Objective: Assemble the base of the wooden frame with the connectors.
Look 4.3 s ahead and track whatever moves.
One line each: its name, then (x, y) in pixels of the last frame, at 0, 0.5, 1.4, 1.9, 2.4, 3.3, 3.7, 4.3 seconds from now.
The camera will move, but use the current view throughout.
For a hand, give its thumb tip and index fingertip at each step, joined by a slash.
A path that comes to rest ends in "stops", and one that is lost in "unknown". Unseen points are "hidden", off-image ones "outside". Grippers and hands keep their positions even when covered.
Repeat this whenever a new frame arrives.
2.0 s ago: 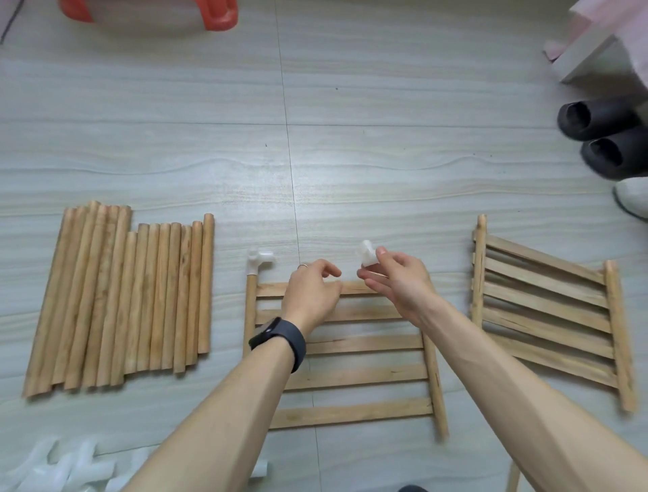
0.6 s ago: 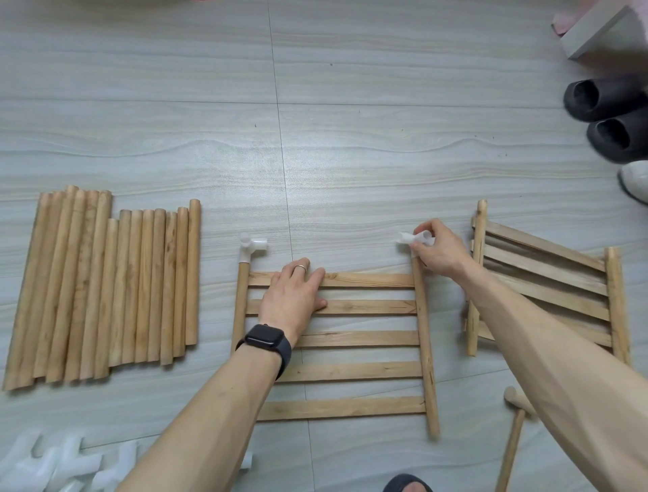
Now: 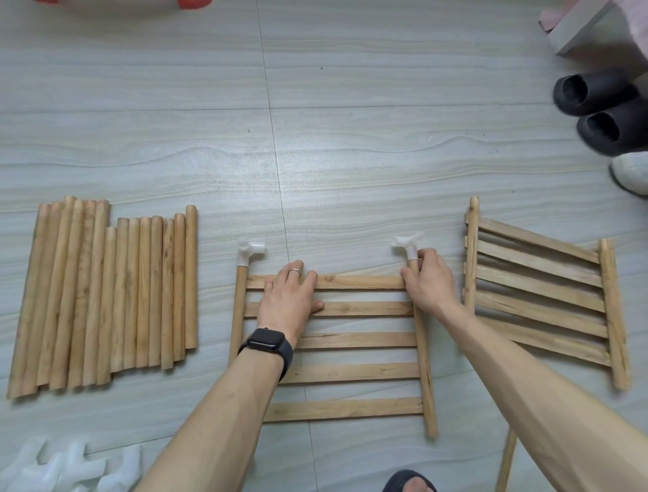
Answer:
slatted wooden shelf panel: (330, 341) (331, 336) (326, 308) (326, 308) (326, 308) (326, 244) (329, 256) (327, 277)
white plastic corner connector: (408, 244) (410, 229) (410, 229) (410, 229) (410, 229) (411, 171) (413, 179) (419, 201)
white plastic corner connector: hidden hidden outside (436, 368) (455, 392) (473, 358) (462, 366) (446, 396)
left hand: (321, 298)/(310, 275) (236, 284)/(249, 258) (73, 280)/(93, 289) (393, 305)/(395, 306) (397, 341)/(405, 331) (340, 296)/(360, 285) (352, 307)/(365, 299) (347, 330)/(356, 323)
right hand: (407, 267)/(417, 259) (330, 302)/(351, 273) (235, 319)/(243, 298) (403, 319)/(393, 309) (410, 347)/(398, 345) (426, 342)/(425, 331) (425, 351)/(421, 341) (417, 379)/(420, 345)

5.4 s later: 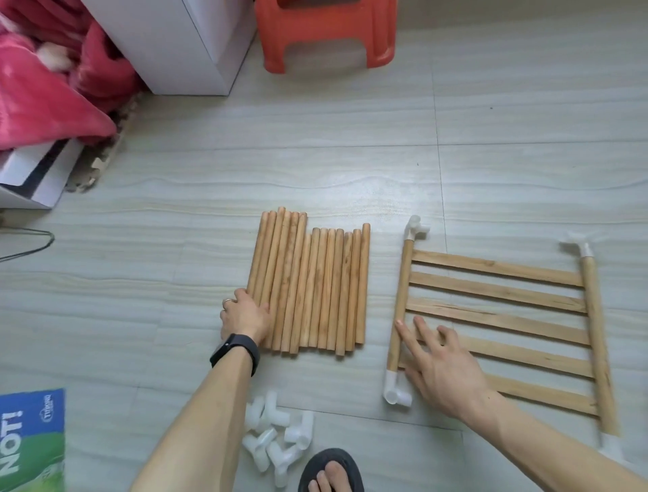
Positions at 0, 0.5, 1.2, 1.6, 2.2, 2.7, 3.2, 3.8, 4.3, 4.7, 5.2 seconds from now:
slatted wooden shelf panel: (498, 323) (501, 339) (502, 380) (502, 380) (508, 380) (497, 374) (486, 378) (495, 374) (495, 376) (492, 378) (490, 381)
white plastic corner connector: (581, 242) (581, 242) (581, 242) (581, 242) (581, 242) (581, 242) (596, 273) (525, 290) (582, 258) (591, 256) (562, 258)
white plastic corner connector: (612, 449) (612, 449) (612, 449) (612, 449) (612, 449) outside outside outside outside outside outside
round wooden rod: (255, 269) (258, 269) (504, 279) (537, 307) (516, 273) (496, 274) (507, 271) (501, 264) (504, 266) (498, 270) (483, 273)
left hand: (263, 303)/(243, 297) (259, 288)/(249, 288) (481, 303)/(466, 296) (418, 265)/(410, 262) (415, 271)/(403, 265) (401, 276)/(396, 270) (457, 274)/(445, 277) (449, 274)/(438, 279) (450, 276)/(439, 281) (447, 279)/(436, 285) (444, 281)/(433, 284)
right hand: (402, 364)/(402, 316) (415, 365)/(397, 319) (498, 260)/(498, 264) (492, 290)/(489, 288) (470, 273)/(462, 267) (474, 263)/(467, 249) (571, 281)/(578, 289) (544, 308)/(556, 267) (577, 265)/(580, 270) (599, 267)/(590, 256) (567, 269)/(569, 255)

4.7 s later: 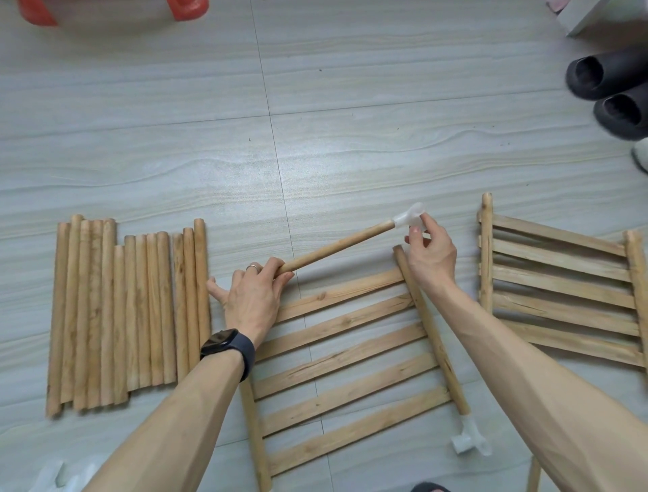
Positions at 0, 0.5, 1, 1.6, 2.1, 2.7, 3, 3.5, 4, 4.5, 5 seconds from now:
slatted wooden shelf panel: (339, 360) (341, 361) (340, 363) (334, 370) (338, 378) (357, 413) (359, 418) (343, 389) (338, 368) (367, 424) hidden
white plastic corner connector: (410, 217) (389, 223) (389, 228) (391, 241) (389, 246) (388, 267) (394, 272) (399, 263) (431, 238) outside hidden
white plastic corner connector: (471, 437) (473, 430) (472, 439) (463, 459) (471, 462) (501, 474) (505, 484) (475, 482) (455, 476) outside hidden
round wooden rod: (336, 246) (323, 252) (325, 252) (326, 259) (323, 268) (310, 309) (314, 313) (316, 283) (324, 251) (355, 85) hidden
left hand: (287, 268)/(281, 275) (283, 271)/(278, 274) (283, 271)/(276, 277) (282, 274)/(272, 278) (283, 289)/(269, 290) (350, 351)/(326, 277) (349, 354)/(331, 291) (343, 325)/(337, 260) (323, 309)/(310, 258) (297, 217)/(325, 9) unknown
right hand: (416, 227)/(410, 216) (393, 233)/(396, 218) (391, 248)/(391, 248) (392, 261)/(403, 261) (393, 265)/(404, 271) (393, 284)/(406, 291) (399, 291)/(412, 296) (398, 297)/(421, 273) (377, 292)/(356, 232) (517, 212)/(518, 41) unknown

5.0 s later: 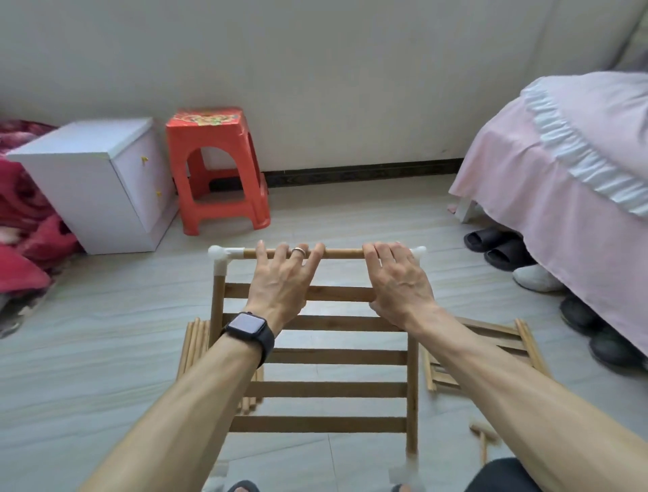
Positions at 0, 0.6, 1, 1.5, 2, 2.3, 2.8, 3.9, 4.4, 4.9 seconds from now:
slatted wooden shelf panel: (316, 356) (334, 361) (344, 366) (314, 365) (316, 371) (324, 360) (331, 335) (342, 344) (342, 338) (342, 338)
white plastic corner connector: (416, 254) (425, 260) (439, 267) (428, 264) (418, 260) (412, 259) (399, 270) (383, 306) (383, 300) (383, 300)
white plastic corner connector: (408, 472) (440, 471) (429, 473) (415, 475) (423, 489) (429, 466) (408, 412) hidden hidden hidden
round wooden rod: (324, 254) (336, 258) (345, 263) (324, 266) (325, 272) (324, 265) (330, 267) (339, 303) (340, 298) (340, 298)
left hand: (291, 287)/(313, 245) (307, 292)/(328, 247) (271, 294)/(285, 264) (248, 307)/(261, 266) (271, 309)/(285, 265) (275, 304)/(286, 261) (293, 285)/(308, 255) (293, 365)/(295, 342) (195, 378)/(180, 371) (187, 375)/(177, 379)
right hand: (392, 294)/(373, 254) (364, 306)/(366, 251) (382, 307)/(372, 268) (385, 310)/(380, 264) (390, 306)/(381, 275) (371, 295)/(364, 249) (352, 329)/(352, 305) (326, 374)/(330, 353) stops

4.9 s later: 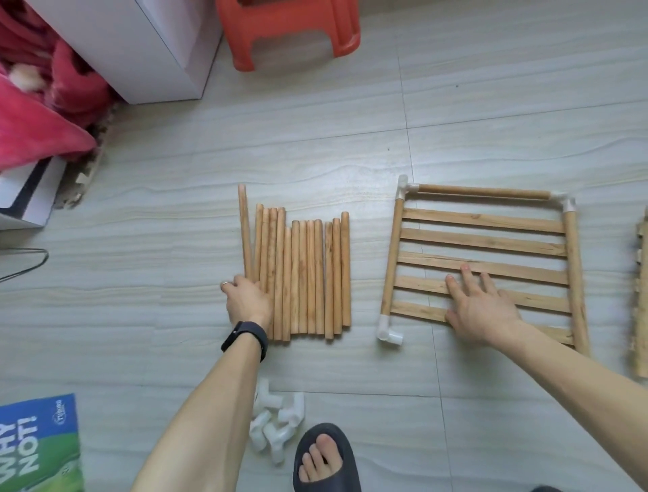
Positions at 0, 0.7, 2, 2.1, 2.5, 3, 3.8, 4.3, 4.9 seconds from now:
slatted wooden shelf panel: (483, 269) (483, 269) (483, 269) (485, 266) (486, 261) (482, 256) (478, 247) (477, 246) (466, 248)
white plastic corner connector: (565, 200) (565, 200) (565, 200) (565, 200) (565, 200) (566, 197) (562, 185) (562, 185) (550, 191)
white plastic corner connector: hidden (586, 383) (597, 380) (602, 375) (590, 368) (584, 367) (601, 369) (563, 362) (570, 364)
round wooden rod: (484, 193) (484, 193) (484, 193) (484, 193) (484, 193) (485, 185) (481, 177) (482, 176) (470, 181)
round wooden rod: (247, 254) (535, 367) (490, 357) (495, 358) (492, 352) (488, 341) (486, 332) (475, 330) (471, 332)
left hand: (254, 285)/(243, 287) (395, 327)/(378, 315) (524, 368)/(512, 359) (527, 370)/(511, 358) (522, 367)/(506, 356) (512, 359)/(489, 348) (510, 350)/(489, 341) (517, 342)/(496, 331) (489, 304)/(494, 302)
right hand: (446, 308)/(452, 275) (503, 351)/(490, 364) (618, 384)/(594, 390) (587, 364)/(584, 370) (577, 367)/(567, 374) (560, 356)/(555, 363) (592, 353)/(575, 354) (560, 345)/(533, 351) (561, 345)/(540, 347)

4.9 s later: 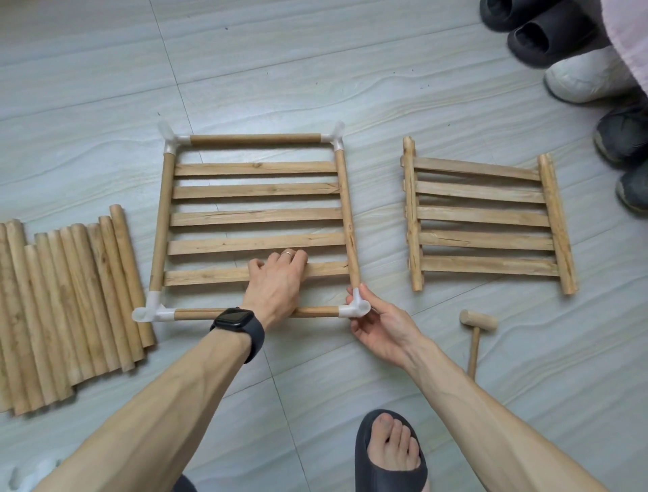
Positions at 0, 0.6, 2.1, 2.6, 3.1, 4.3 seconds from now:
slatted wooden shelf panel: (257, 216) (275, 218) (266, 217) (282, 203) (275, 187) (279, 198)
white plastic corner connector: (334, 137) (347, 124) (340, 145) (357, 134) (344, 117) (333, 115)
white plastic corner connector: (355, 306) (382, 303) (378, 293) (389, 277) (394, 245) (393, 251)
round wooden rod: (255, 139) (267, 137) (261, 146) (281, 133) (267, 125) (259, 130)
round wooden rod: (257, 312) (281, 317) (271, 308) (278, 287) (280, 266) (290, 280)
left hand: (296, 266)/(302, 263) (324, 270)/(323, 263) (282, 304)/(281, 280) (220, 288)/(222, 269) (234, 263)/(224, 249) (215, 271)/(217, 269)
right hand: (356, 286)/(343, 293) (381, 264)/(377, 285) (324, 299)/(318, 281) (336, 278)/(326, 260) (326, 256)/(326, 243) (282, 263)/(285, 253)

